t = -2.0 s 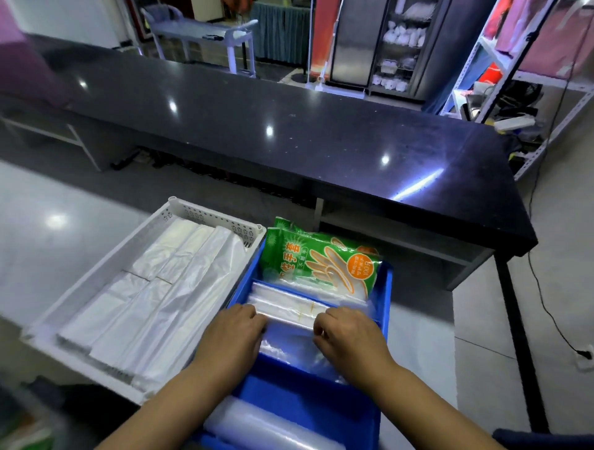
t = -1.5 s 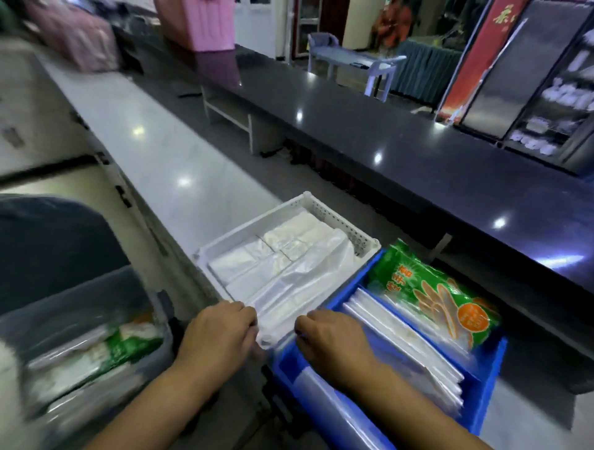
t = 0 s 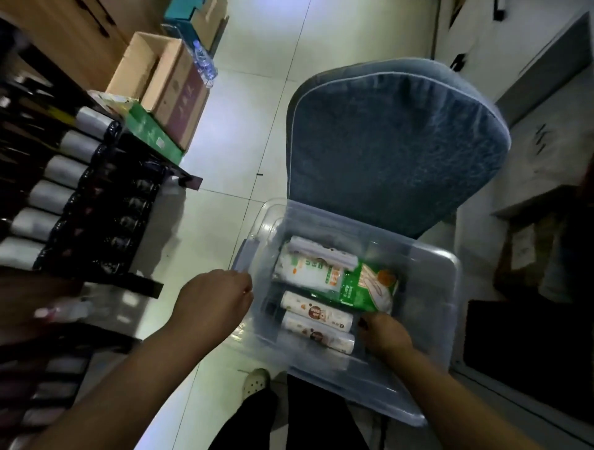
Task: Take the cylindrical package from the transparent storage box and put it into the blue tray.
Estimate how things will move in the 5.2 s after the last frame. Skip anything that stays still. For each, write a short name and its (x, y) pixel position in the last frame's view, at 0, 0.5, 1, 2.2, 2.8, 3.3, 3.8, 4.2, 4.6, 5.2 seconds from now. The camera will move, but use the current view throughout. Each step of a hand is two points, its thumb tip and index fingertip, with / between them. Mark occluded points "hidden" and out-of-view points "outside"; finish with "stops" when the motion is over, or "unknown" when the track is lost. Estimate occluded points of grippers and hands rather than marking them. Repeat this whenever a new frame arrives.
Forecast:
white printed roll package: (316, 311) (310, 309) (307, 301) (279, 291) (268, 291) outside hidden hidden hidden hidden
white printed roll package: (324, 252) (324, 252) (324, 252) (320, 259) (369, 328) outside hidden hidden hidden hidden
left hand: (248, 288)/(245, 293) (264, 283)/(265, 285) (279, 293)/(281, 290) (242, 315)/(245, 291) (225, 320)/(228, 280) outside/(361, 448) unknown
right hand: (359, 325)/(360, 325) (335, 318)/(338, 303) (323, 316)/(330, 307) (340, 282)/(350, 264) (367, 364)/(400, 355) outside unknown

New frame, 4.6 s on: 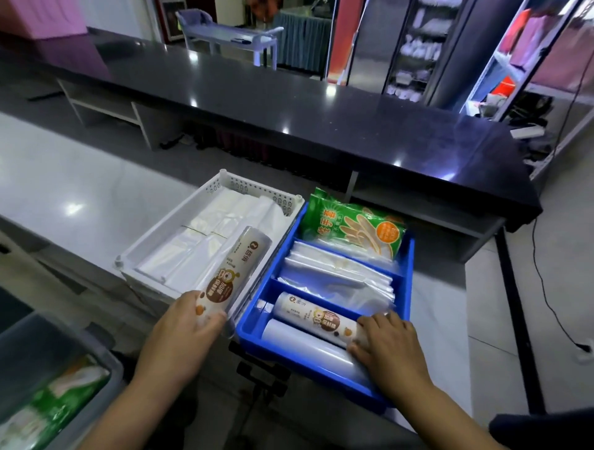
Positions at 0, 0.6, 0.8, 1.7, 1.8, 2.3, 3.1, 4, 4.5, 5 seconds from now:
white printed roll package: (230, 276) (319, 257) (363, 270) (401, 302) (401, 303) (334, 302) (299, 345) (299, 345) (299, 345) hidden
white printed roll package: (321, 320) (302, 292) (302, 292) (302, 292) (302, 292) (302, 292) (302, 292) hidden hidden hidden
plain plastic film roll: (316, 352) (316, 352) (316, 352) (333, 333) (332, 330) (235, 211) (256, 236) (322, 327) (311, 323) (328, 332)
left hand: (223, 309)/(211, 297) (310, 293)/(310, 283) (278, 309)/(277, 304) (298, 309)/(320, 286) (300, 312)/(323, 289) (205, 200)/(198, 171) (227, 219)/(225, 197) (269, 285)/(279, 267) (222, 309)/(226, 292) outside
right hand: (349, 337)/(355, 321) (313, 265)/(319, 258) (364, 266)/(368, 258) (404, 298)/(409, 286) (406, 297)/(407, 288) (338, 325)/(345, 303) (333, 316)/(336, 296) (329, 348)/(335, 312) (306, 331)/(303, 303) (132, 350)/(127, 328)

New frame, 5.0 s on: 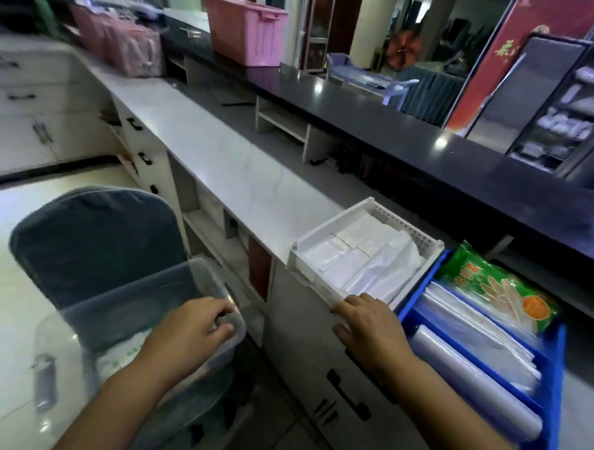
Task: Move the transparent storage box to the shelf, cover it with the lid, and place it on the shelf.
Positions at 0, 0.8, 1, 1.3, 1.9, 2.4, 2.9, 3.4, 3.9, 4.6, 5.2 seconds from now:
transparent storage box: (135, 345) (174, 360) (175, 369) (176, 380) (199, 391) (196, 399) (220, 449) outside outside outside outside
left hand: (235, 319)/(241, 307) (36, 308)/(49, 296) (46, 286)/(60, 277) (73, 272)/(83, 266) (112, 279)/(119, 277) (122, 284)/(123, 283) (137, 344)/(136, 338) outside outside outside outside
right hand: (329, 319)/(323, 301) (166, 319)/(171, 314) (172, 304)/(177, 303) (180, 303)/(184, 303) (166, 342)/(188, 330) (147, 384)/(182, 365) outside outside unknown

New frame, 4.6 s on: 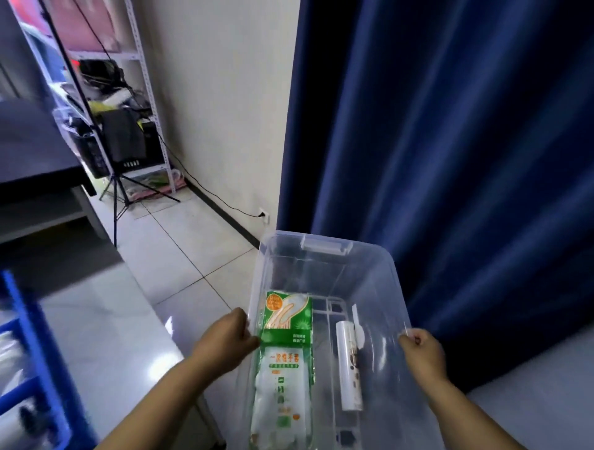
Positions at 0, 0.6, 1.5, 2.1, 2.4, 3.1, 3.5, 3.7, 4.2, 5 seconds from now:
transparent storage box: (327, 353) (280, 236) (182, 156) (122, 130) (87, 123) outside outside outside outside outside
left hand: (259, 334)/(247, 329) (226, 243)/(217, 241) (141, 164)/(135, 160) (78, 138)/(74, 136) (46, 130)/(41, 129) outside outside outside outside outside
right hand: (401, 339)/(400, 340) (323, 218)/(327, 217) (212, 143)/(214, 142) (145, 119)/(147, 117) (115, 112)/(118, 113) (19, 96)/(21, 96) outside outside outside (8, 98)/(10, 99)

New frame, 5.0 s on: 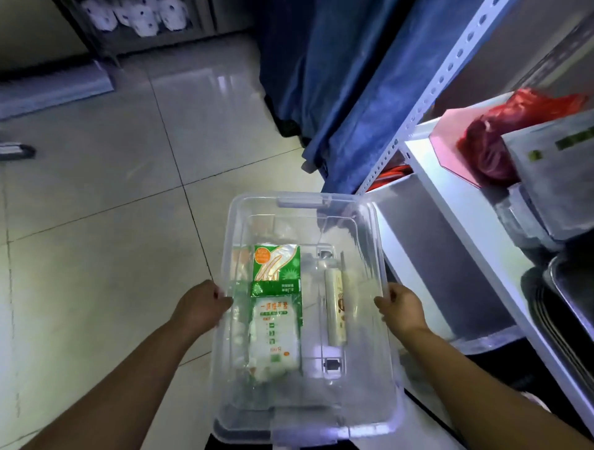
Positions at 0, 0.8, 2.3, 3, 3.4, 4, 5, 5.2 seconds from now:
transparent storage box: (304, 315) (302, 283) (307, 283) (307, 283) (307, 283) (307, 283) (301, 283) (310, 277)
transparent box lid: (483, 343) hidden (431, 290) (423, 283) (405, 291) (316, 287) (301, 281) (309, 275)
left hand: (229, 298)/(221, 305) (261, 291)/(260, 299) (378, 293)/(382, 285) (375, 265)/(375, 250) (366, 267)/(365, 257) (275, 332)/(267, 324) (281, 343)/(273, 346) (303, 344)/(300, 345)
right hand: (377, 298)/(377, 296) (340, 274)/(345, 263) (451, 309)/(462, 318) (414, 332)/(429, 339) (416, 341)/(417, 354) (362, 331)/(368, 328) (354, 315)/(360, 325) (365, 308)/(373, 312)

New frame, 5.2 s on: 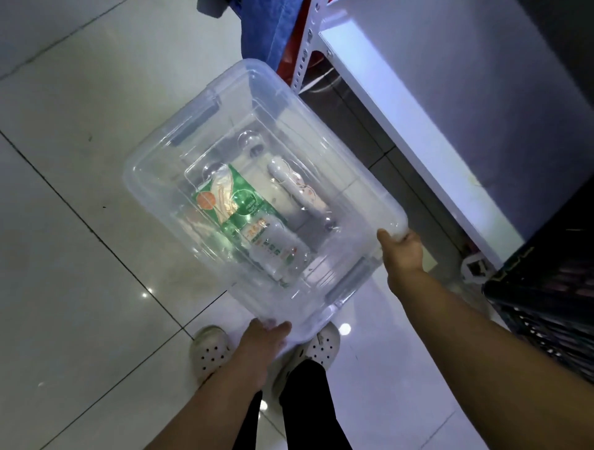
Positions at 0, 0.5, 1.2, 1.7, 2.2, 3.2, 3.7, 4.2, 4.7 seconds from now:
transparent storage box: (266, 206) (282, 199) (284, 195) (284, 195) (284, 195) (348, 221) (560, 139) outside outside
transparent box lid: (266, 199) (278, 193) (282, 195) (287, 200) (294, 199) (335, 215) (503, 143) outside outside
left hand: (287, 328)/(283, 333) (291, 273)/(304, 216) (267, 217)/(261, 171) (213, 145)/(178, 123) (203, 149)/(165, 123) (201, 206)/(190, 216) (352, 81)/(319, 64) (491, 72)/(490, 84) outside
right hand: (378, 231)/(391, 233) (357, 265)/(368, 272) (342, 247)/(360, 219) (272, 203)/(276, 168) (296, 188)/(295, 158) (490, 265)/(532, 279) outside outside outside

